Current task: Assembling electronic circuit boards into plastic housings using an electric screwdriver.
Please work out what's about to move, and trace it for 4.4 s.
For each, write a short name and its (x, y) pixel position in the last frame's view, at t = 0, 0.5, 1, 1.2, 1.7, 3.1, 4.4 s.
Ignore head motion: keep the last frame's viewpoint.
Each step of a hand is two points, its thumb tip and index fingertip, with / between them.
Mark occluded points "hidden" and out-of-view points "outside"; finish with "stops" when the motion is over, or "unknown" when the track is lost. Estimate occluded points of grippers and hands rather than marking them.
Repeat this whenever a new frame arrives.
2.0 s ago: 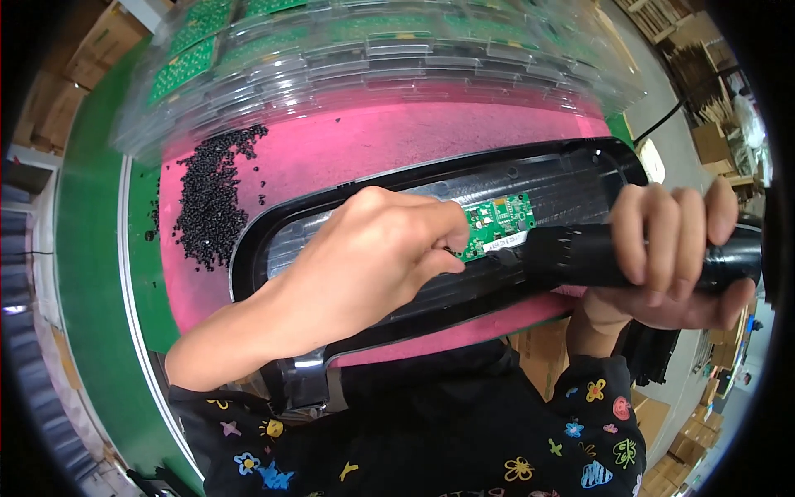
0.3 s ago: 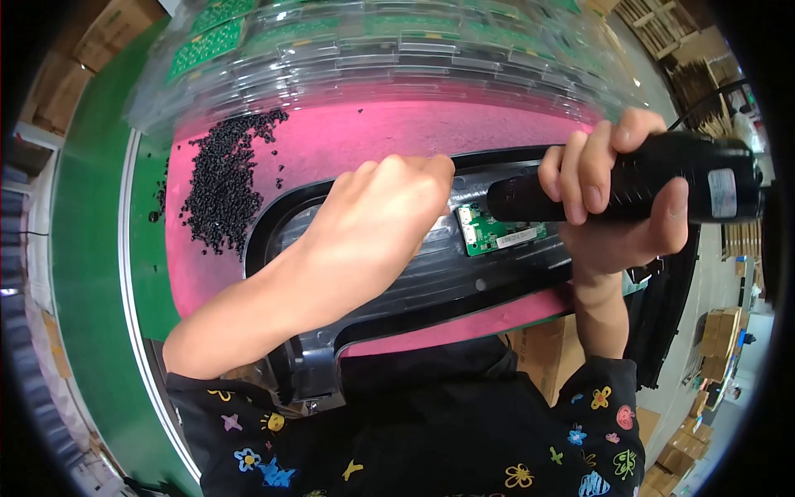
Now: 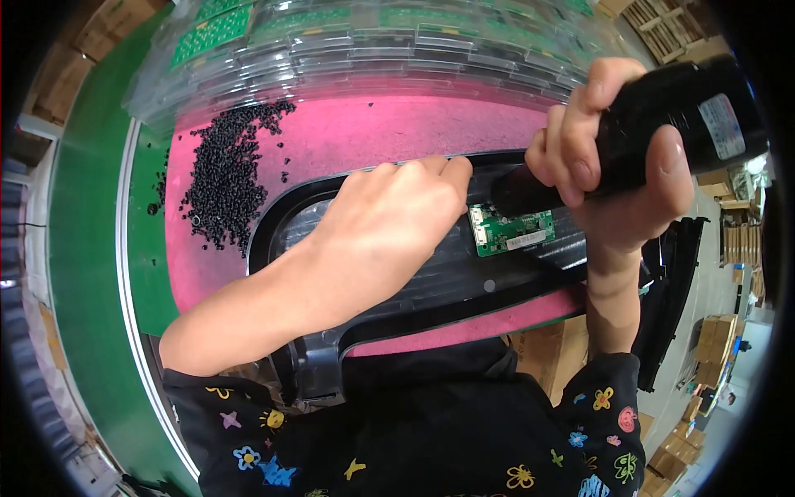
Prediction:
black electric screwdriver: (627, 143) (625, 143) (648, 242) (647, 253) (645, 251) (657, 266) (683, 214)
left hand: (453, 203)/(438, 193) (458, 208)/(445, 197) (502, 238)/(492, 216) (504, 236)/(506, 215) (478, 211)/(481, 196) (491, 236)/(497, 225) (463, 238)/(475, 210)
right hand: (691, 152)/(582, 88) (655, 171)/(551, 97) (758, 301)/(737, 216) (747, 316)/(734, 229) (691, 353)/(638, 221) (736, 344)/(737, 251) (702, 249)/(644, 185)

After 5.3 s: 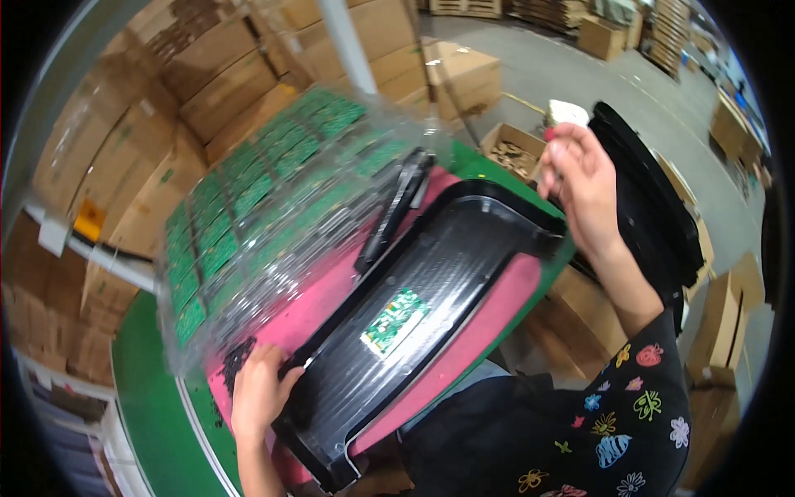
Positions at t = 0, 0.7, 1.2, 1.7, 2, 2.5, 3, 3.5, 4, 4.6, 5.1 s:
black electric screwdriver: (395, 211) (395, 211) (395, 211) (395, 211) (395, 211) (395, 211) (395, 211) (395, 211) (395, 211) (395, 211) (411, 203)
black plastic housing with circuit board: (404, 317) (117, 435) outside outside stops
black plastic housing: (646, 199) (628, 187) (582, 212) (468, 265) (428, 337) (416, 346) (419, 353) stops
green circuit board: hidden hidden hidden hidden hidden (220, 254) (272, 303) (418, 321) (423, 328) (418, 328) (412, 328)
left hand: (295, 372)/(280, 362) outside outside (306, 393)/(265, 367) (351, 352)/(334, 340) (333, 354)/(317, 351) (311, 365)/(255, 317) (397, 365)/(380, 330) (408, 367)/(392, 331) (407, 368)/(379, 334) (248, 369)/(238, 352)
right hand: (553, 149)/(551, 130) (643, 177)/(652, 163) unknown

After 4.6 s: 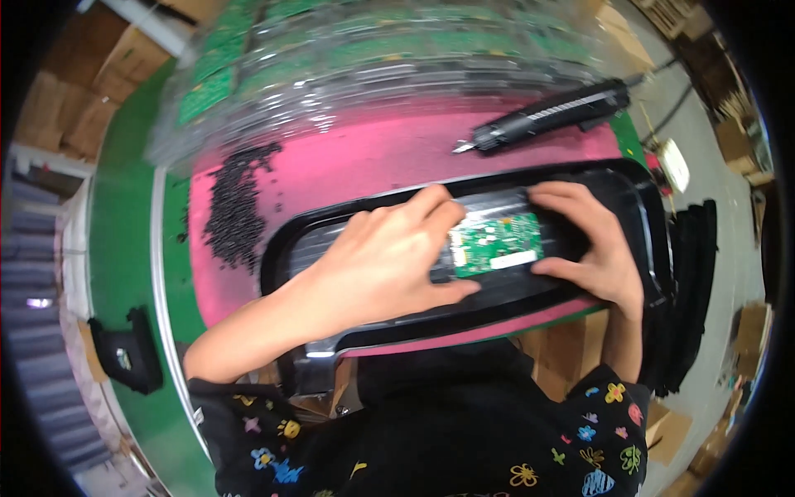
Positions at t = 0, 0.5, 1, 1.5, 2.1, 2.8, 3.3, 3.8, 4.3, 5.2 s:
black electric screwdriver: (549, 117) (554, 115) (566, 88) (607, 165) (577, 185) (646, 172) (630, 159) (607, 146) (592, 215) (555, 161)
left hand: (456, 278)/(455, 220) (259, 171)/(260, 145) (258, 150)/(259, 138) (435, 177)/(437, 169) (442, 213)/(447, 185) (433, 203)/(439, 190) (433, 259)/(430, 243) (422, 252)/(426, 240) (448, 219)/(450, 207) (441, 178)/(446, 175)
right hand: (539, 267)/(541, 199) (610, 99)/(614, 73) (633, 44)/(568, 16) (736, 161)/(690, 111) (728, 225)/(686, 153) (719, 186)/(660, 131) (672, 161)/(622, 125) (650, 156)/(599, 123) (760, 299)/(732, 187) (703, 275)/(637, 123)

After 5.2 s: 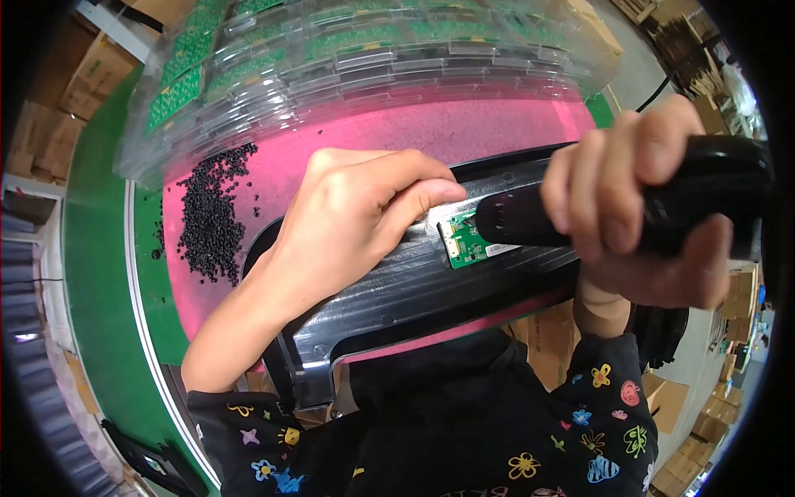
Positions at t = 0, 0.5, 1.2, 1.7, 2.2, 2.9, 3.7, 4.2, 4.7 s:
black electric screwdriver: (627, 203) (585, 164) (690, 181) (645, 281) (624, 276) (596, 272) (610, 276) (606, 273) (570, 286)
left hand: (444, 186)/(449, 182) (430, 172)/(422, 165) (434, 195)/(423, 185) (458, 258)/(466, 240) (457, 248)/(457, 236) (440, 216)/(437, 199) (456, 252)/(455, 234) (447, 208)/(433, 196) (454, 229)/(440, 216)
right hand: (732, 301)/(691, 162) (564, 176)/(519, 122) (636, 168)/(640, 171) (756, 328)/(746, 266) (733, 366)/(731, 260) (652, 335)/(602, 227) (718, 366)/(708, 256) (628, 347)/(592, 227) (540, 387)/(523, 252)

